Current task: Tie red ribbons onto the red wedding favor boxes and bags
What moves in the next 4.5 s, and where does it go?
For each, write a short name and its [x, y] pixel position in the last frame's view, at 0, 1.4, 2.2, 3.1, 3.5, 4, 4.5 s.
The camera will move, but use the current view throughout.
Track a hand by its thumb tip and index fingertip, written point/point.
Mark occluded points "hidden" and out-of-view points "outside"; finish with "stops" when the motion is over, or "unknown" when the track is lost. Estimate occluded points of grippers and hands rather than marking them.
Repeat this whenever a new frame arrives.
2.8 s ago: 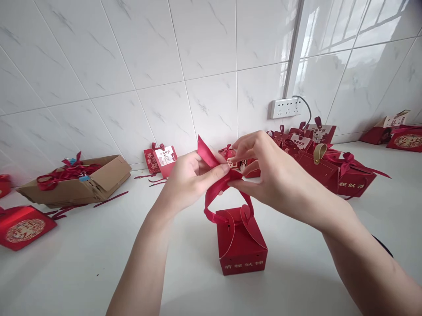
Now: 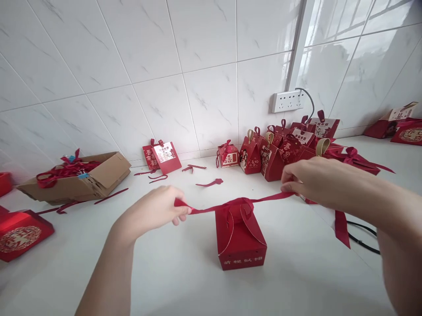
red satin ribbon: [236, 203] [239, 223] [230, 174] [235, 181] [234, 186] [245, 201] [245, 199]
left hand: [191, 209]/[183, 218] [175, 175]/[173, 182] [242, 170]/[234, 170] [237, 191]/[231, 174] [242, 212]/[238, 216] [241, 216]/[237, 218] [238, 215]/[238, 219]
right hand: [289, 181]/[302, 195] [274, 149]/[276, 143] [218, 143]/[223, 147] [220, 161]/[239, 167] [223, 162]/[239, 166] [258, 146]/[272, 153] [257, 145]/[273, 154]

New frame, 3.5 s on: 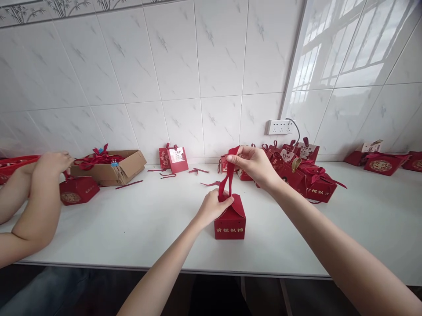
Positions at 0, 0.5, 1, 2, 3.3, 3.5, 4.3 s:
red satin ribbon: [229, 176] [235, 186] [235, 185] [237, 180] [229, 198] [229, 199] [230, 173]
left hand: [233, 197]/[230, 201] [232, 199]/[229, 202] [230, 199]/[230, 202] [227, 198]/[227, 200] [210, 191]/[216, 195] [208, 196]/[215, 199] [229, 163]/[226, 175]
right hand: [224, 156]/[233, 162] [242, 152]/[252, 158] [242, 151]/[252, 158] [246, 149]/[253, 156] [273, 162]/[264, 165] [277, 170]/[269, 173] [230, 159]/[233, 161]

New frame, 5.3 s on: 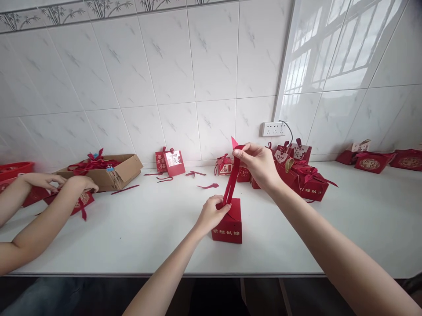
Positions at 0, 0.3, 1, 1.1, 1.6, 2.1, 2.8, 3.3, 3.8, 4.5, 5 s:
square red favor box with gold lettering: [228, 223] [229, 223] [229, 222] [228, 222] [227, 223] [227, 223] [227, 223] [227, 223] [227, 223] [223, 215] [228, 213]
red satin ribbon: [232, 179] [240, 184] [238, 197] [237, 199] [232, 209] [233, 212] [226, 212] [225, 210] [226, 212] [219, 195] [225, 198]
left hand: [231, 204]/[230, 208] [229, 209]/[233, 210] [225, 201]/[230, 211] [223, 201]/[228, 205] [216, 202]/[216, 199] [212, 203]/[214, 203] [180, 208]/[176, 209] [216, 212]/[205, 217] [215, 212]/[202, 219] [222, 221]/[222, 200] [232, 221]/[226, 198]
right hand: [232, 151]/[238, 156] [252, 151]/[256, 158] [278, 162]/[279, 171] [288, 170]/[287, 179] [290, 197]/[291, 207] [259, 200]/[258, 213] [232, 210]/[240, 216] [234, 209]/[244, 216] [240, 211]/[249, 217] [220, 192]/[222, 197] [225, 195]/[227, 199]

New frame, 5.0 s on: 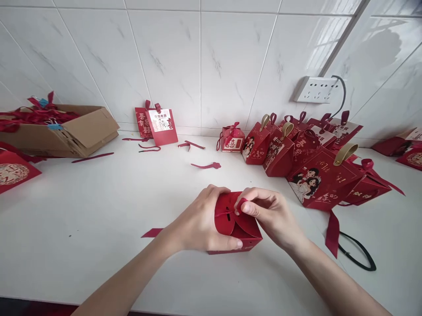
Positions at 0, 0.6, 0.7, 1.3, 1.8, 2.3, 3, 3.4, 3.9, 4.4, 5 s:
red satin ribbon: [236, 208] [226, 210] [227, 211] [233, 212] [233, 209] [235, 206] [231, 208] [232, 209] [232, 208] [229, 208] [225, 202]
left hand: [242, 246]/[233, 197] [214, 208]/[204, 214] [216, 218]/[206, 221] [229, 249]/[228, 190] [229, 240]/[229, 193] [230, 243]/[229, 190] [213, 213]/[191, 215] [212, 214]/[188, 209] [212, 215]/[190, 213] [214, 217]/[194, 215] [209, 206]/[199, 215]
right hand: [237, 205]/[238, 210] [234, 205]/[226, 207] [233, 204]/[230, 205] [245, 233]/[234, 193] [244, 232]/[231, 198] [251, 203]/[246, 195] [252, 215]/[266, 216] [253, 219]/[263, 219] [257, 210]/[262, 216] [232, 203]/[231, 207] [234, 200]/[233, 191]

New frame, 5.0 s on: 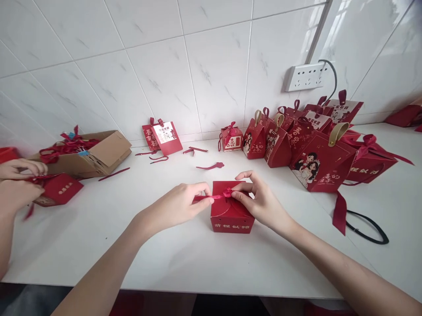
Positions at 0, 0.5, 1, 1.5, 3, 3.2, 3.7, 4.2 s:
left hand: [211, 198]/[205, 208] [224, 205]/[216, 211] [228, 182]/[229, 187] [227, 190]/[228, 194] [226, 197]/[232, 201] [230, 193]/[227, 204] [230, 187]/[231, 189] [230, 189]/[229, 193]
right hand: [233, 191]/[233, 183] [231, 192]/[225, 192] [231, 194]/[227, 200] [233, 191]/[228, 195] [231, 192]/[230, 197] [233, 190]/[231, 193] [235, 189]/[233, 191] [243, 200]/[238, 200]

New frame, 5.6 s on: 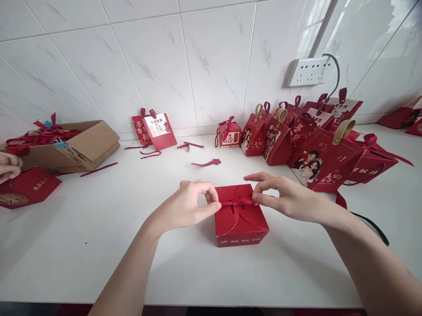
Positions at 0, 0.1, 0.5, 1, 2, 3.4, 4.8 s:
red satin ribbon: [237, 201] [237, 201] [235, 199] [238, 199] [245, 195] [241, 206] [236, 200]
left hand: [220, 203]/[215, 208] [223, 204]/[213, 210] [221, 200]/[209, 210] [225, 198]/[212, 207] [229, 194]/[219, 200] [231, 199]/[232, 185] [229, 199]/[239, 184]
right hand: [251, 197]/[255, 206] [248, 199]/[254, 205] [246, 197]/[254, 207] [254, 199]/[263, 207] [251, 177]/[256, 183] [269, 212]/[272, 202] [248, 209]/[257, 212]

